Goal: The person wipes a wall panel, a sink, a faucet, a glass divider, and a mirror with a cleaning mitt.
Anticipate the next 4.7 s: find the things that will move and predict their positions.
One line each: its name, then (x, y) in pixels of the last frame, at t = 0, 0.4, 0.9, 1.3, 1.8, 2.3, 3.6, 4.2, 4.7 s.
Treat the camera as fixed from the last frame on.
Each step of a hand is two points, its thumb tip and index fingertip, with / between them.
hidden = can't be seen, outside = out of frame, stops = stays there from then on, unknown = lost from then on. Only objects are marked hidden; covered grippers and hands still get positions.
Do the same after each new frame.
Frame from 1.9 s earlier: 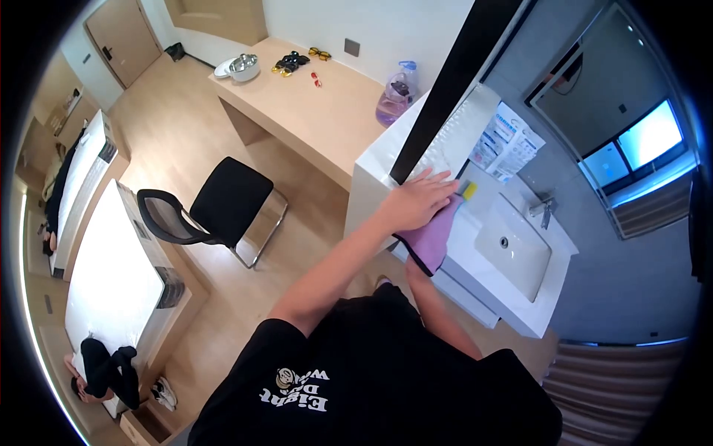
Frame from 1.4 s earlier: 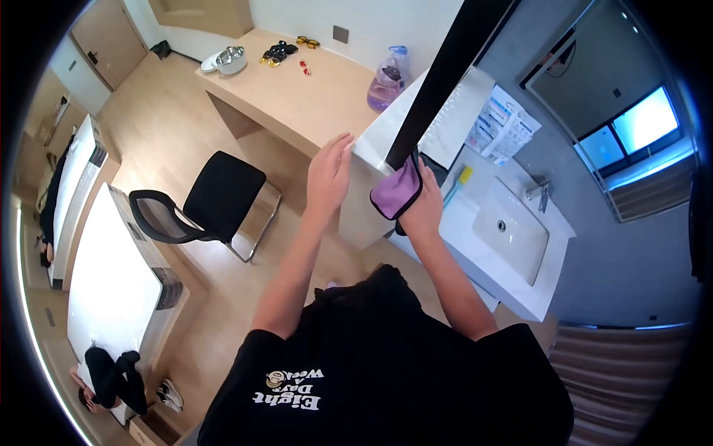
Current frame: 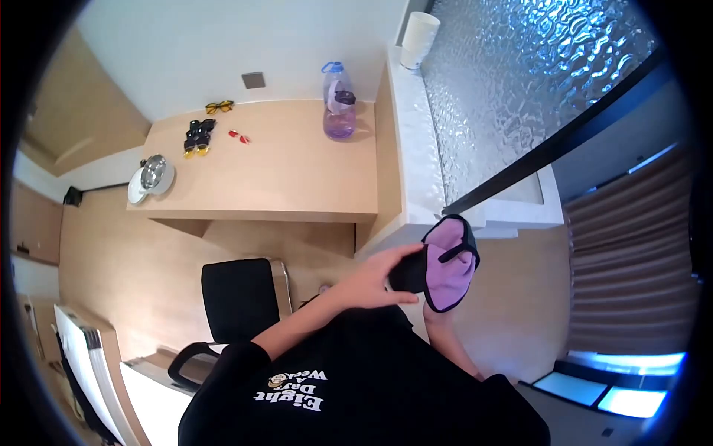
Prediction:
purple and black cleaning cloth: (443, 263) (436, 276) (409, 207) (399, 222) (407, 217) (386, 248) (463, 233) (462, 230) (453, 233)
left hand: (415, 296)/(421, 249) (403, 289)/(411, 255) (377, 219)/(381, 201) (365, 236)/(367, 219) (394, 238)/(385, 214) (389, 252)/(383, 249) (436, 203)/(435, 192) (420, 221)/(438, 188) (416, 224)/(437, 186)
right hand: (413, 267)/(424, 247) (402, 268)/(417, 248) (395, 203)/(399, 183) (409, 236)/(406, 218) (391, 242)/(397, 223) (369, 273)/(381, 249) (470, 232)/(474, 214) (465, 229)/(470, 213) (461, 230)/(466, 214)

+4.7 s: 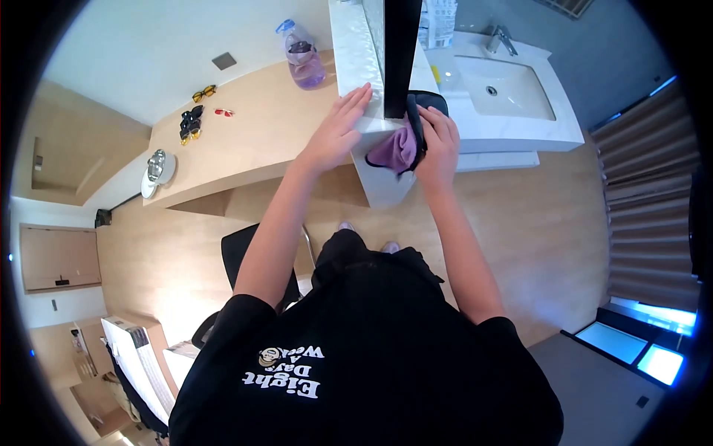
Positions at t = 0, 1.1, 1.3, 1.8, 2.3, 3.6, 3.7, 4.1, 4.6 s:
purple and black cleaning cloth: (405, 139) (443, 171) (438, 181) (431, 193) (346, 112) (346, 138) (354, 149) (401, 143) (345, 152)
left hand: (355, 135)/(371, 92) (321, 112)/(333, 77) (266, 98)/(318, 72) (318, 209)/(347, 194) (317, 144)/(311, 139) (341, 93)/(353, 78) (345, 100)/(353, 80) (347, 114)/(357, 82) (347, 116)/(357, 85)
right hand: (416, 134)/(416, 115) (434, 172)/(456, 159) (426, 188)/(438, 169) (415, 195)/(441, 184) (340, 138)/(340, 95) (349, 155)/(362, 122) (358, 158)/(374, 127) (409, 136)/(429, 118) (346, 159)/(360, 139)

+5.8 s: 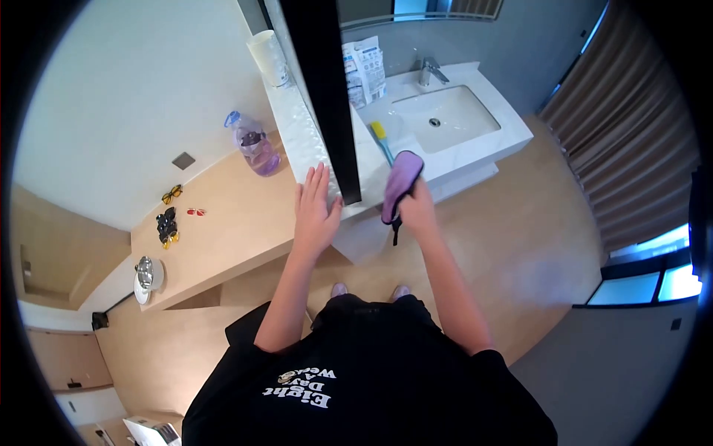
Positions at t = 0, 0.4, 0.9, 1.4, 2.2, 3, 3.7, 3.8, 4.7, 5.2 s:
purple and black cleaning cloth: (400, 187) (384, 189) (363, 164) (354, 148) (341, 119) (346, 130) (341, 120) (355, 145) (379, 157) (338, 133)
left hand: (338, 197)/(326, 169) (332, 195)/(326, 176) (332, 199)/(330, 189) (332, 209)/(322, 189) (397, 154)/(401, 157) (383, 152)/(390, 166) stops
right hand: (397, 187)/(397, 173) (384, 181)/(386, 172) (358, 142)/(360, 135) (353, 122)/(347, 121) (339, 102)/(330, 97) (352, 136)/(342, 125) (340, 118)/(335, 104) (357, 154)/(348, 146) (377, 172)/(365, 164) (348, 143)/(343, 144)

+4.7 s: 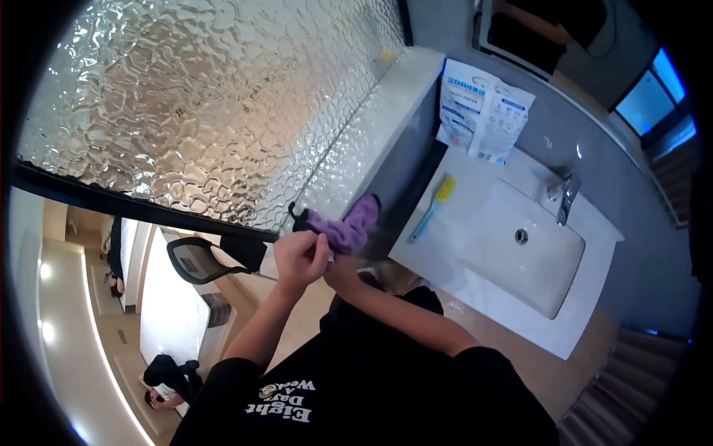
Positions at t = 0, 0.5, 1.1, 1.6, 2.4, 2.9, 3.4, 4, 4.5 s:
purple and black cleaning cloth: (345, 227) (387, 159) (342, 275) (351, 273) (323, 289) (329, 328) (318, 377) (323, 276) (362, 273)
left hand: (324, 235)/(313, 252) (320, 233)/(309, 250) (316, 230)/(308, 247) (314, 230)/(308, 246) (294, 234)/(300, 254) (284, 250)/(290, 269) (315, 346)/(324, 343) (317, 245)/(298, 254) (322, 236)/(305, 253)
right hand: (320, 239)/(324, 221) (384, 177)/(384, 173) (328, 278)/(322, 261) (332, 270)/(338, 262) (302, 289)/(311, 275) (318, 311)/(329, 289) (301, 362)/(301, 340) (300, 280)/(306, 268) (346, 262)/(352, 264)

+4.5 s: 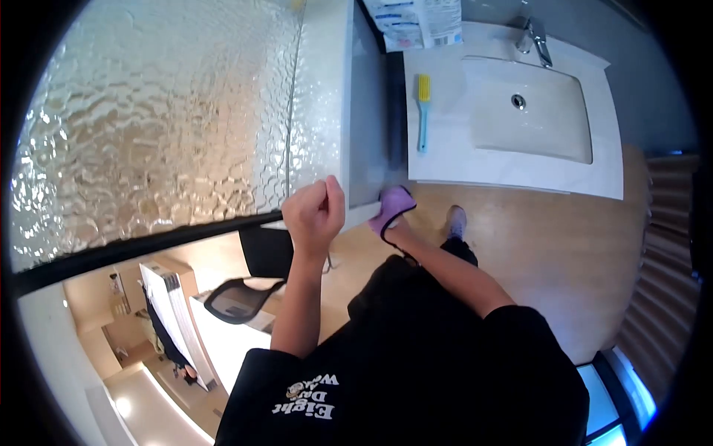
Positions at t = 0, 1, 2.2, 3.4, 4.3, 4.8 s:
purple and black cleaning cloth: (392, 210) (352, 75) outside (449, 82) outside outside
left hand: (330, 180)/(323, 208) (323, 182)/(318, 208) (325, 179)/(320, 204) (336, 175)/(327, 197) (338, 110)/(334, 134) (339, 108)/(335, 133)
right hand: (372, 208)/(378, 206) (338, 75)/(337, 64) (310, 21)/(316, 10) (435, 70)/(434, 66) outside outside

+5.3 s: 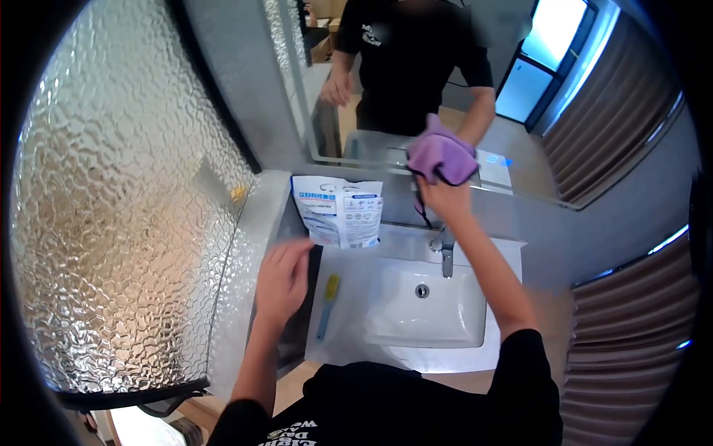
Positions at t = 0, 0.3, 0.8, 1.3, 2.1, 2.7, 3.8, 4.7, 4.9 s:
purple and black cleaning cloth: (441, 159) (403, 167) (469, 184) (454, 187) (454, 185) (537, 200) (474, 238) (441, 256) (439, 274)
left hand: (303, 256)/(310, 244) (365, 158)/(377, 137) (375, 164)/(372, 135) (379, 163)/(375, 133) (383, 173)/(379, 144) (431, 206)/(444, 181) (437, 260)/(445, 236) (441, 255)/(436, 244) (433, 264)/(428, 256)
right hand: (420, 174)/(424, 161) (405, 183)/(410, 163) (453, 195)/(457, 175) (462, 198)/(464, 184) (453, 202)/(453, 193) (522, 203)/(533, 186) (469, 243)/(483, 229) (444, 251)/(444, 250) (446, 264)/(437, 263)

